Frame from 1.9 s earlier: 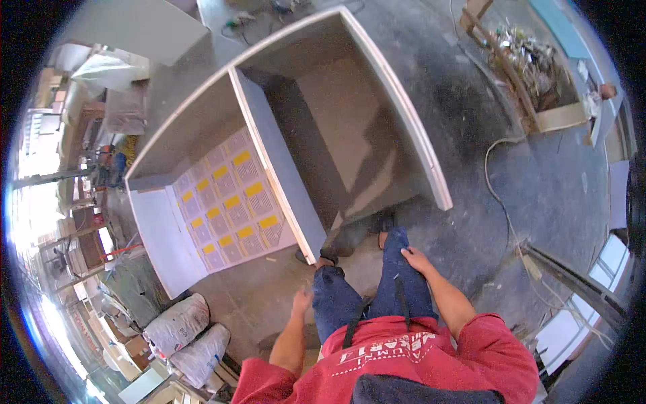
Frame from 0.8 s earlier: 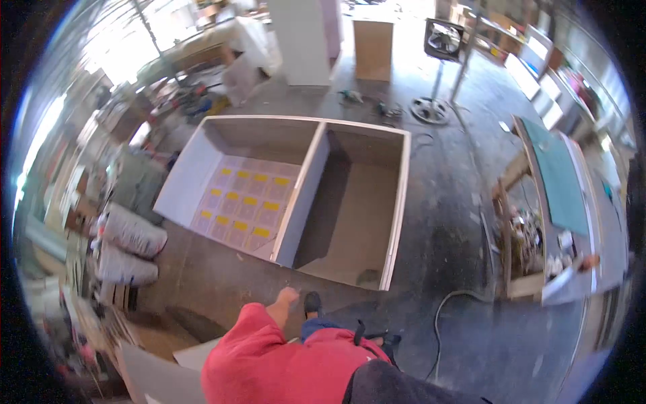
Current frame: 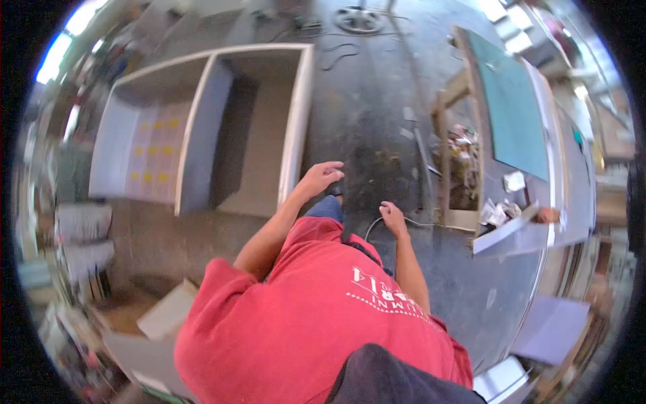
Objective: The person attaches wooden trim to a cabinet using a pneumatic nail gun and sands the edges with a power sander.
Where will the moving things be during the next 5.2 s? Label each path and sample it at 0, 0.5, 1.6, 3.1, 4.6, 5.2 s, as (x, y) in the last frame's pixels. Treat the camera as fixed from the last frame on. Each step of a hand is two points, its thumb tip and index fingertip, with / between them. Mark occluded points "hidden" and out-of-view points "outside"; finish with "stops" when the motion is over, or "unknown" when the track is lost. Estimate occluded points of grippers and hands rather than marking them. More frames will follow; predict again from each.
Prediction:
red pneumatic nail gun: hidden (303, 67) (303, 67) (296, 65) outside (270, 246)
yellow coiled air hose: hidden (216, 47) (216, 47) (216, 47) (215, 14) (233, 80)
left hand: (339, 176)/(342, 166) (383, 74)/(381, 71) (341, 48)/(340, 50) (346, 41)/(349, 52) (412, 146)/(409, 149) (395, 252)/(395, 250)
right hand: (381, 207)/(384, 204) (413, 207)/(415, 211) (376, 24)/(379, 29) (303, 72)/(300, 76) (231, 3)/(213, 11) (278, 223)/(260, 233)

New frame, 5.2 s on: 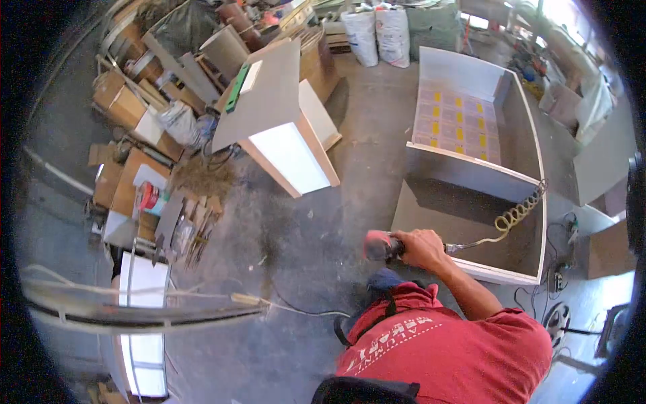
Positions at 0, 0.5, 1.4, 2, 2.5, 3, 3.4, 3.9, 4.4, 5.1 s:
red pneumatic nail gun: (389, 246) (393, 210) (395, 73) (368, 210) (429, 107) (413, 155) (405, 180) (385, 178) (388, 177) (388, 170)
yellow coiled air hose: (519, 213) (517, 212) (461, 117) (489, 186) (498, 41) (425, 134) (417, 146) (415, 144) (389, 152) (362, 157)
left hand: (336, 342)/(337, 342) (284, 263)/(287, 264) (397, 154)/(402, 154) (483, 159)/(482, 169) outside (406, 116)/(410, 119) (400, 134)/(403, 134) (415, 152)/(419, 153) stops
right hand: (403, 254)/(397, 236) (408, 232)/(410, 218) (418, 142)/(406, 148) (372, 231)/(362, 230) (433, 150)/(418, 152) (418, 170)/(411, 169) (409, 179)/(404, 179) (395, 170)/(392, 172) (397, 169)/(398, 168) (397, 165)/(399, 163)

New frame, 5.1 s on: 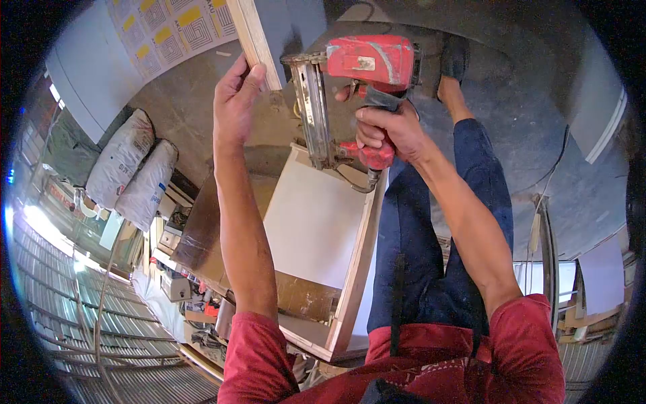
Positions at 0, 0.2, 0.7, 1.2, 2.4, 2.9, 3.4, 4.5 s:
left hand: (261, 67)/(260, 48) (261, 65)/(261, 48) (262, 66)/(265, 49) (247, 64)/(257, 49) (263, 68)/(268, 60) (267, 70)/(270, 57) (267, 71)/(270, 58) (286, 66)/(262, 42)

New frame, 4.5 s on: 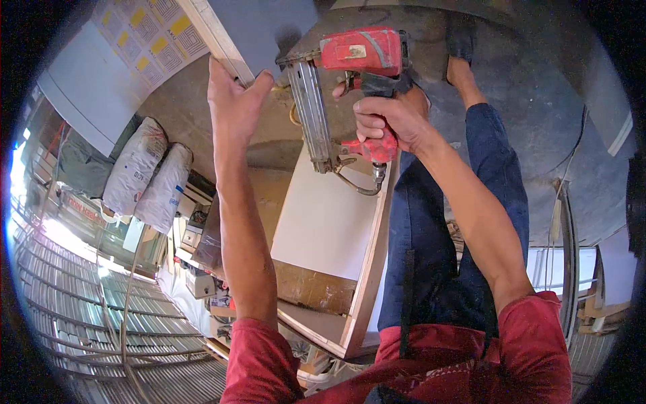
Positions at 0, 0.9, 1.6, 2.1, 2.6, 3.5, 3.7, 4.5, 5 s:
red pneumatic nail gun: (346, 89) (363, 159) outside hidden hidden outside hidden outside hidden
yellow coiled air hose: (346, 181) (152, 36) (133, 47) (141, 10) hidden (169, 21) (163, 10) hidden hidden
right hand: (356, 106)/(334, 98) (379, 164)/(359, 140) outside unknown

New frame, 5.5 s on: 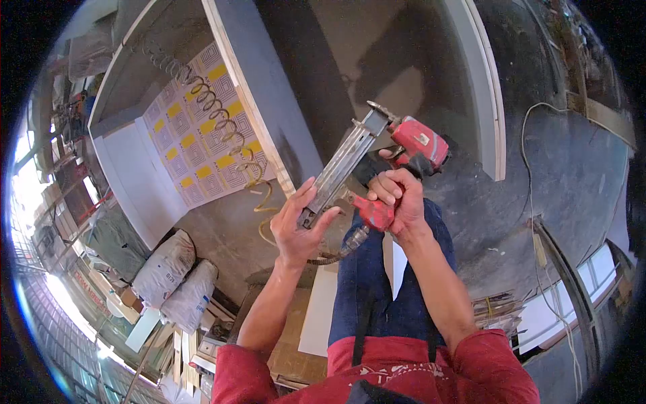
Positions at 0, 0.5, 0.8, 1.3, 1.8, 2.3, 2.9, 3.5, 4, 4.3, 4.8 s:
red pneumatic nail gun: (384, 164) (375, 171) (385, 161) (368, 113) (277, 39) (270, 39) (284, 41) (277, 42) (305, 56) (348, 91) (313, 10)
yellow coiled air hose: (222, 119) (228, 106) (209, 106) (196, 41) (194, 38) (193, 49) (197, 48) (196, 37) (196, 32) (198, 46) (180, 22)
left hand: (334, 208)/(314, 187) (305, 172)/(307, 150) (264, 101)/(255, 90) (220, 30)/(227, 33) (220, 32)/(223, 36) (220, 32)/(226, 36) (234, 27)/(229, 30) (223, 33)/(225, 37) (221, 33)/(217, 37) (216, 29)/(212, 34) outside
right hand: (392, 171)/(383, 152) (376, 183)/(367, 166) (395, 169)/(388, 150) (381, 112)/(369, 104) (285, 38)/(273, 40) (276, 38)/(265, 41) (289, 42)/(278, 44) (283, 41)/(273, 44) (313, 55)/(301, 56) (360, 93)/(347, 87) (327, 5)/(314, 2)

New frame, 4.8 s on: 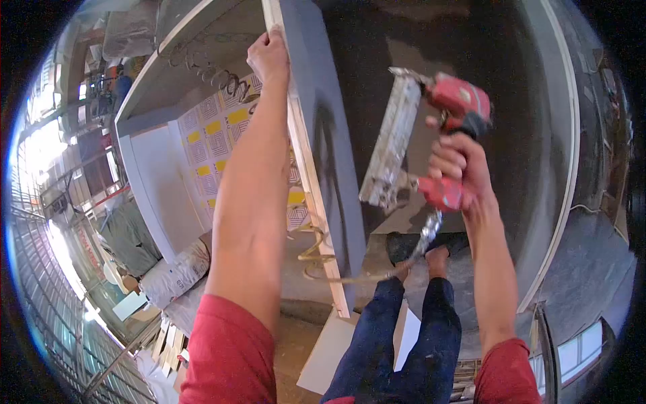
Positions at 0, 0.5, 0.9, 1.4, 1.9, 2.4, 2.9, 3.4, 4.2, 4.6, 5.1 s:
red pneumatic nail gun: (426, 136) (345, 54) (342, 53) (360, 59) (345, 59) (361, 19) outside outside outside outside (440, 148)
yellow coiled air hose: (234, 87) (238, 77) (241, 63) (240, 52) (240, 60) (236, 53) (237, 36) (236, 46) (238, 43) (239, 51) (237, 51)
left hand: (275, 27)/(275, 37) (276, 31)/(278, 39) (276, 28)/(281, 37) (277, 25)/(288, 38) (277, 28)/(286, 40) (275, 30)/(279, 39) (274, 28)/(279, 42) (274, 26)/(279, 37) (276, 29)/(281, 44) (273, 29)/(281, 48) (272, 24)/(275, 38)
right hand: (446, 140)/(428, 122) (354, 56)/(337, 52) (351, 57)/(335, 54) (367, 61)/(352, 58) (356, 62)/(342, 58) (367, 19)/(351, 16) outside outside outside outside (456, 154)/(443, 149)

